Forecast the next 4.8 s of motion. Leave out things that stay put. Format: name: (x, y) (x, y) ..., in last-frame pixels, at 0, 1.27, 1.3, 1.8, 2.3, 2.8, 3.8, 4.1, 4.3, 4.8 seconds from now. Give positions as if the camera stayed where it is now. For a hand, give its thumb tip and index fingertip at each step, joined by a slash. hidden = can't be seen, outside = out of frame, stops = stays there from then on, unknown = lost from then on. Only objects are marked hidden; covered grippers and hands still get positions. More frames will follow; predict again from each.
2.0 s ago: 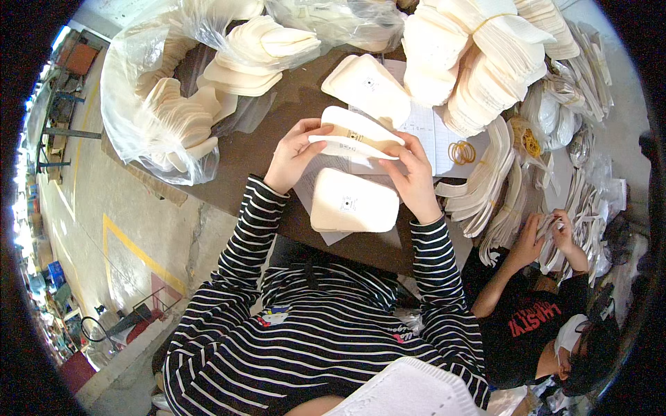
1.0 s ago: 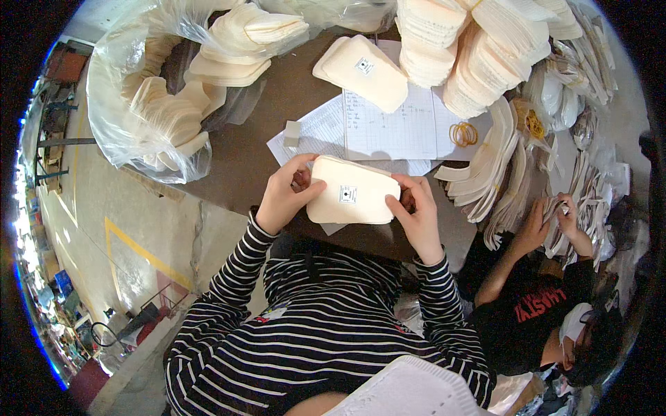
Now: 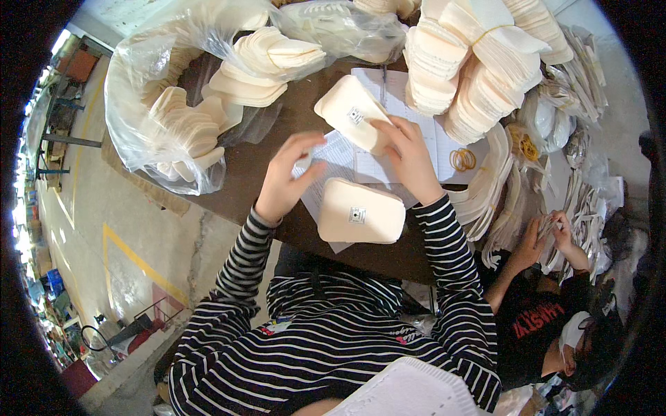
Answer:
small stack of cream fabric pieces: (356, 114) (362, 158) (364, 158) (362, 158) (368, 209) hidden hidden hidden hidden hidden
thin bunch of cream fabric pieces: hidden (356, 110) (356, 110) (356, 110) (356, 110) (356, 110) (373, 185) (362, 211) hidden hidden
left hand: (324, 167)/(321, 139) (331, 164)/(331, 150) (330, 164)/(330, 151) (327, 156)/(324, 149) (324, 192)/(313, 176) (327, 135)/(321, 121) (333, 180)/(329, 144) (330, 218)/(315, 184) (333, 212)/(312, 171) (341, 214)/(322, 175)
right hand: (386, 150)/(376, 122) (392, 176)/(397, 166) (392, 176)/(398, 167) (392, 171)/(397, 162) (415, 217)/(418, 195) (393, 137)/(403, 112) (420, 202)/(424, 174) (399, 218)/(408, 193) (393, 213)/(409, 175) (381, 226)/(391, 192)

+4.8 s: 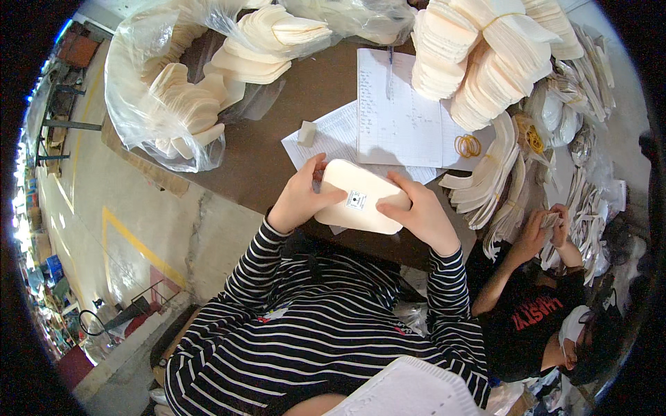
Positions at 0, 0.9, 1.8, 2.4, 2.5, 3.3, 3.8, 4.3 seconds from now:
stack of cream fabric pieces with printed labels: (361, 198) (360, 185) (367, 158) (335, 163) (338, 162) (342, 162) (349, 165) (352, 167)
left hand: (342, 196)/(323, 156) (351, 212)/(358, 150) (338, 181)/(333, 143) (337, 152)/(354, 148) (338, 151)/(357, 146) (334, 152)/(357, 148) (333, 149)/(360, 145) (333, 142)/(364, 138)
right hand: (382, 209)/(393, 176) (380, 209)/(390, 159) (368, 191)/(401, 153) (372, 174)/(381, 154) (367, 173)/(377, 154) (361, 175)/(371, 162) (375, 168)/(380, 169) (377, 162)/(383, 157)

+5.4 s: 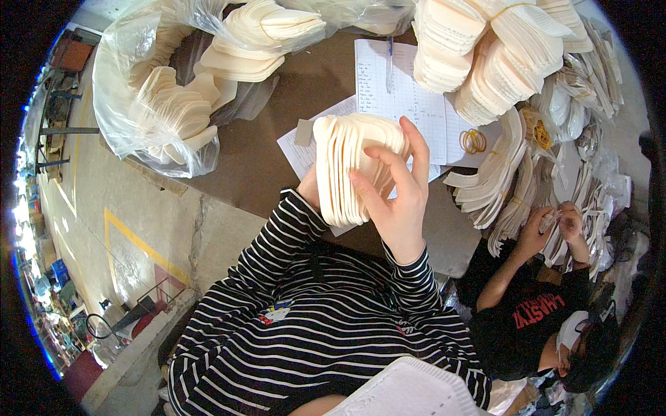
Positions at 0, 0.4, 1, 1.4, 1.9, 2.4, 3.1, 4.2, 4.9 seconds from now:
left hand: (335, 130)/(375, 132) (319, 129)/(370, 132) (320, 134)/(367, 135) (323, 137)/(367, 137) (328, 142)/(364, 136) (333, 144)/(358, 144) (343, 155)/(360, 148) (342, 168)/(352, 153) (344, 177)/(350, 154)
right hand: (365, 171)/(372, 152) (364, 170)/(371, 154) (360, 173)/(365, 158) (349, 182)/(359, 164) (361, 182)/(362, 173) (360, 181)/(365, 169) (443, 192)/(464, 172) (377, 199)/(398, 171) (362, 209)/(359, 192)

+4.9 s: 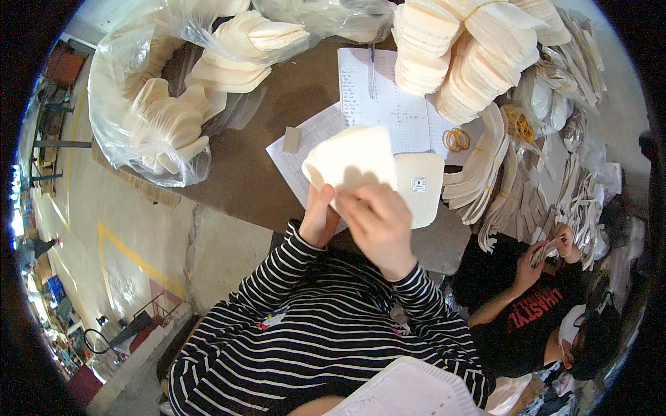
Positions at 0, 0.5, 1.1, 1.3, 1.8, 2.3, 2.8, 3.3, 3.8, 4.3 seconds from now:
stack of cream fabric pieces with printed labels: (351, 166) (315, 157) (319, 149) (319, 144) (332, 192) (371, 219) (336, 165) (323, 251) (359, 176) (406, 162)
yellow rubber band: hidden hidden (451, 135) (453, 138) (421, 191) (348, 293) (399, 160) (368, 177) (331, 197) (395, 174)
left hand: (332, 180)/(337, 159) (319, 184)/(319, 125) (321, 172)/(311, 128) (319, 169)/(306, 127) (290, 175)/(328, 164) (364, 226)/(373, 195) (289, 151)/(329, 135) (343, 229)/(349, 214) (361, 192)/(330, 121) (367, 215)/(349, 160)
right hand: (351, 210)/(347, 193) (419, 166)/(428, 147) (449, 145)/(454, 146) (456, 143)/(458, 143) (414, 170)/(434, 127) (356, 315)/(323, 279) (440, 167)/(459, 125) (336, 277)/(309, 222) (362, 195)/(414, 125) (448, 173)/(475, 146)

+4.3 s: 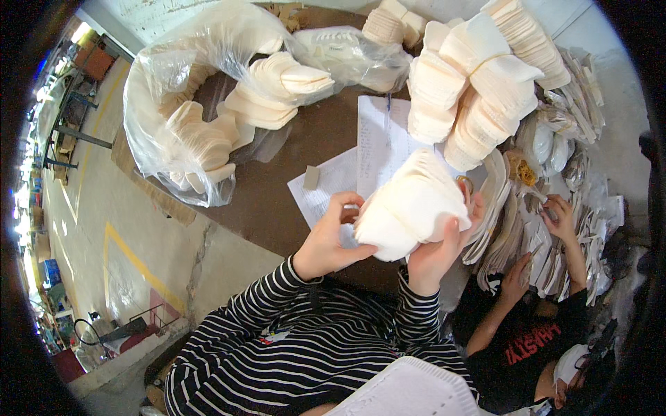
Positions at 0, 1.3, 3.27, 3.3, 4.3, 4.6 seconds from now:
stack of cream fabric pieces with printed labels: (412, 206) (422, 9) stops
left hand: (373, 252)/(361, 201) (409, 251)/(419, 221) (379, 344)/(390, 338) (380, 342)/(391, 336) (410, 317)/(425, 314) (327, 184)/(328, 170)
right hand: (446, 216)/(474, 192) (314, 258)/(303, 242) (385, 226)/(392, 212) (385, 226)/(391, 212) (312, 261)/(304, 250) (267, 296)/(257, 291)

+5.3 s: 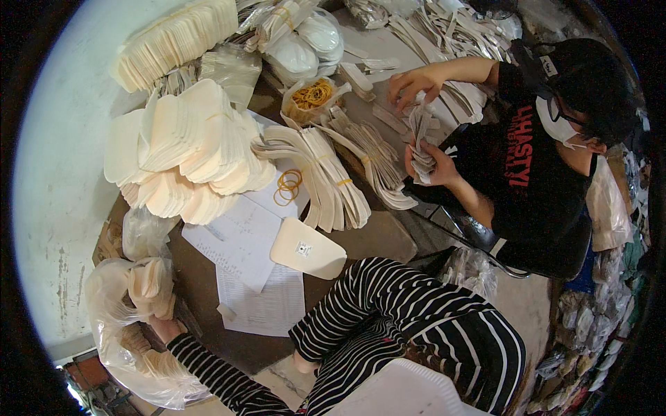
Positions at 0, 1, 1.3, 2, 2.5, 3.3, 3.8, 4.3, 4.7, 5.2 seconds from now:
thick stack of curved cream fabric pieces: (151, 288) (148, 302) (175, 348) (230, 310) (256, 303) (255, 298) (259, 297) (260, 298) (271, 302) (268, 303)
left hand: (150, 308)/(152, 300) (140, 320)/(129, 313) (180, 350)/(159, 343) (244, 323)/(208, 317) (285, 320)/(219, 293) (277, 309)/(222, 294) (287, 313)/(231, 294) (290, 315)/(244, 301) (295, 316)/(252, 297) (278, 320)/(248, 305)
right hand: (303, 361)/(296, 361) (315, 364)/(309, 363) (325, 367)/(320, 369) (267, 300)/(240, 281) (300, 303)/(259, 259) (303, 304)/(273, 254) (306, 300)/(271, 258) (305, 297)/(285, 261) (314, 302)/(286, 271) (310, 300)/(290, 274)

